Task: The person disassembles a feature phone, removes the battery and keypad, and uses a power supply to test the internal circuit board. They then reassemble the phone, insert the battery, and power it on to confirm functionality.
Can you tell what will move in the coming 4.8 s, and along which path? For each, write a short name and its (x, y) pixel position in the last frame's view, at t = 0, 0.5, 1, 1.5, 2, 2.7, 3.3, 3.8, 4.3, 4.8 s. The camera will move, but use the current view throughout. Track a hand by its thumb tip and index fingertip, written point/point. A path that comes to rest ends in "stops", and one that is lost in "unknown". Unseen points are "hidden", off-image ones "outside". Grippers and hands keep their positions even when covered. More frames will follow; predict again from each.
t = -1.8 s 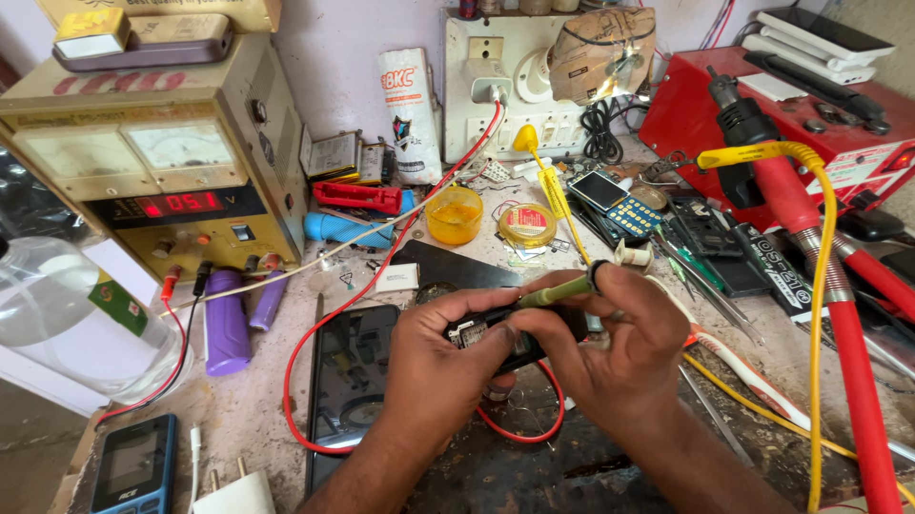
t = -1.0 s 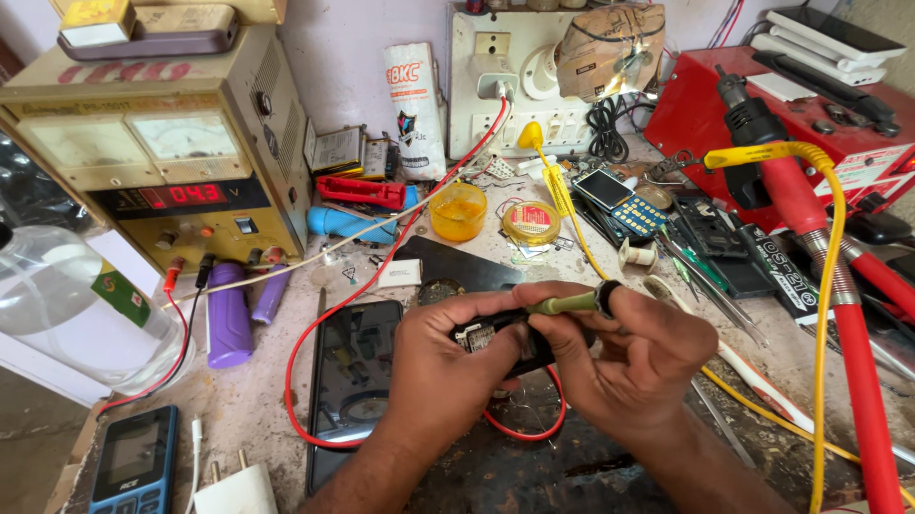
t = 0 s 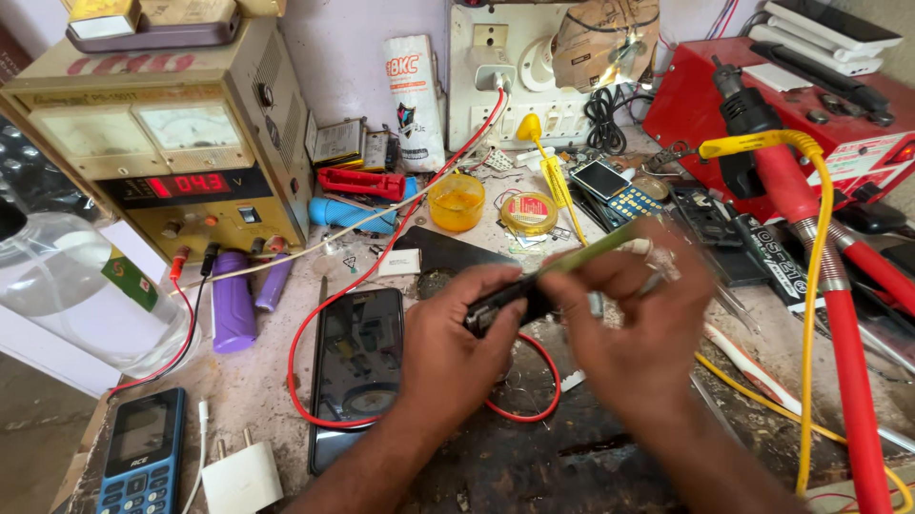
black feature phone: (503, 304) (450, 253) (465, 254) (490, 253) (497, 264) (466, 256) (474, 262) (489, 262) (492, 267) (496, 267)
red phone battery: hidden (532, 299) (534, 289) (584, 252) (506, 294) (627, 289) (617, 316) (625, 325) (602, 319) (579, 313)
small red and white SIM card: hidden (570, 325) (570, 325) (570, 325) (570, 325) (570, 325) (569, 324) (557, 295) (508, 293) (508, 292)
left hand: (516, 306)/(511, 273) (454, 266)/(435, 237) (423, 250)/(448, 256) (461, 269)/(483, 234) (470, 276)/(501, 248) (458, 265)/(462, 218) (452, 265)/(475, 229) (451, 266)/(493, 223) (462, 274)/(499, 235) (469, 278)/(501, 238)
right hand: (561, 279)/(630, 245) (589, 275)/(602, 269) (515, 306)/(545, 254) (589, 258)/(588, 224) (509, 291)/(515, 258) (580, 302)/(586, 304) (569, 336)/(591, 332) (563, 329)/(567, 294) (521, 318)/(516, 293) (516, 318)/(537, 285)

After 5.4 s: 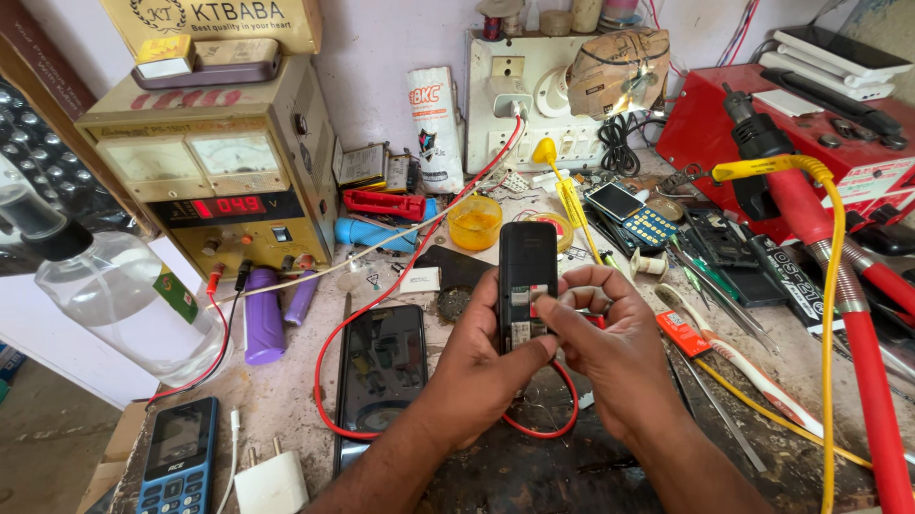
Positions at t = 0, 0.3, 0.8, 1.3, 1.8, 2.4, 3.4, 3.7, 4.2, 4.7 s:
black feature phone: (528, 286) (501, 284) (502, 288) (482, 276) (396, 242) (434, 266) (439, 259) (453, 255) stops
red phone battery: (592, 321) (609, 338) (511, 310) (475, 321) (411, 255) hidden hidden hidden hidden (471, 278)
black phone back cover: (576, 304) (576, 304) (576, 304) (576, 304) (576, 304) (576, 304) (576, 304) (576, 304) (576, 304) (602, 253)
small red and white SIM card: (538, 298) (509, 291) hidden hidden hidden hidden hidden hidden hidden hidden
red charging cable: (336, 330) (336, 330) (336, 330) (336, 330) (332, 333) (332, 330) (340, 323) (351, 322) (363, 318) (352, 311)
left hand: (552, 341)/(543, 276) (514, 299)/(511, 276) (448, 276)/(515, 269) (453, 265)/(489, 252) (370, 235)/(380, 194) (404, 239)/(409, 226) (469, 261)/(389, 212) (477, 262)/(413, 222) (492, 266)/(450, 224) (453, 259)/(472, 255)
right hand: (551, 303)/(565, 285) (604, 306)/(581, 262) (513, 304)/(510, 278) (496, 326)/(488, 289) (472, 388)/(486, 374) (487, 315)/(495, 291) (493, 320)/(505, 309) (568, 303)/(566, 282) (644, 303)/(648, 288) (604, 295)/(597, 263)

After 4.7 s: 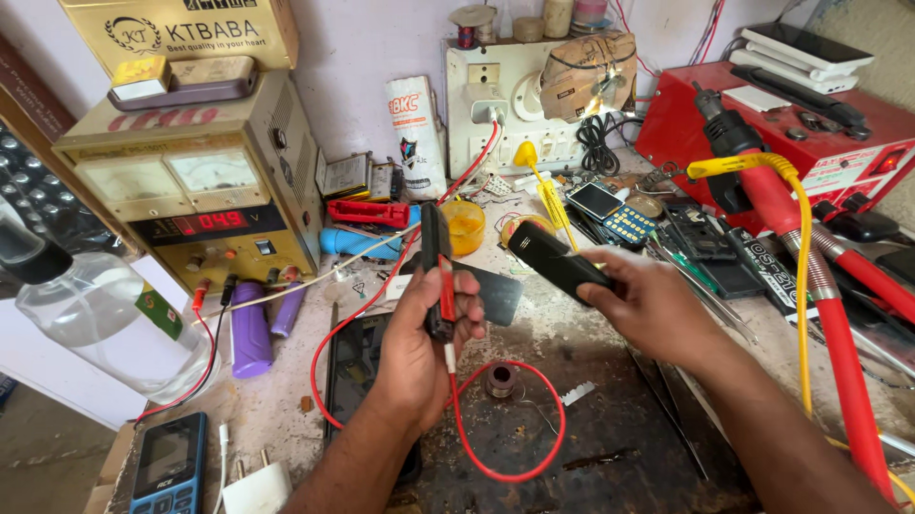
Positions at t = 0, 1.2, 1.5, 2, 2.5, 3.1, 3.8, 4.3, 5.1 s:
black feature phone: (435, 271) (479, 288) (501, 286) (529, 271) (549, 280) (496, 287) (498, 275) (467, 252) (432, 240)
left hand: (427, 274)/(448, 269) (525, 334)/(457, 249) (490, 305)/(494, 278) (517, 337)/(515, 268) (521, 333)/(523, 268) (498, 307)/(489, 288) (478, 294)/(494, 274) (451, 276)/(461, 253) (483, 284)/(450, 246)
right hand: (580, 301)/(572, 270) (506, 278)/(498, 219) (516, 257)/(499, 227) (561, 227)/(540, 204) (570, 247)/(553, 230) (526, 284)/(516, 250) (533, 243)/(508, 256) (505, 299)/(486, 270) (480, 325)/(476, 261)

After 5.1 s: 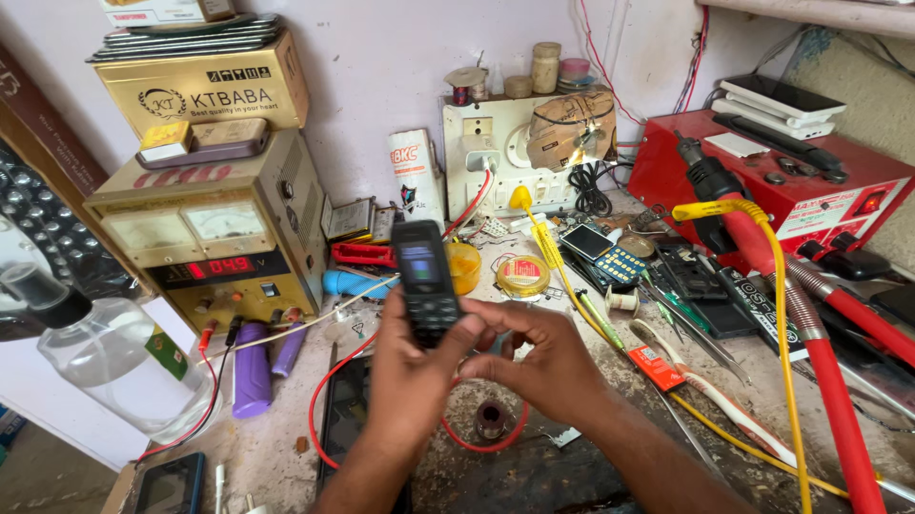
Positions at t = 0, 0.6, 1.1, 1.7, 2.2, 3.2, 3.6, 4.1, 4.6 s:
black feature phone: (426, 283) (349, 265) (361, 274) (365, 274) (359, 270) (398, 305) (389, 297) (157, 443) outside
red charging cable: (332, 371) (380, 415) (383, 429) (385, 423) (389, 418) (343, 374) (338, 385) (332, 379) (326, 384)
left hand: (473, 325)/(443, 289) (413, 301)/(356, 254) (416, 311)/(364, 264) (414, 325)/(382, 270) (417, 316)/(373, 269) (423, 313)/(434, 310) (414, 301)/(408, 287) (135, 470)/(111, 433) outside
right hand: (472, 364)/(468, 303) (494, 337)/(490, 309) (497, 337)/(495, 313) (496, 338)/(496, 316) (496, 340)/(494, 318) (462, 354)/(468, 329) (483, 353)/(494, 329) (501, 336)/(504, 325) (492, 343)/(495, 329)

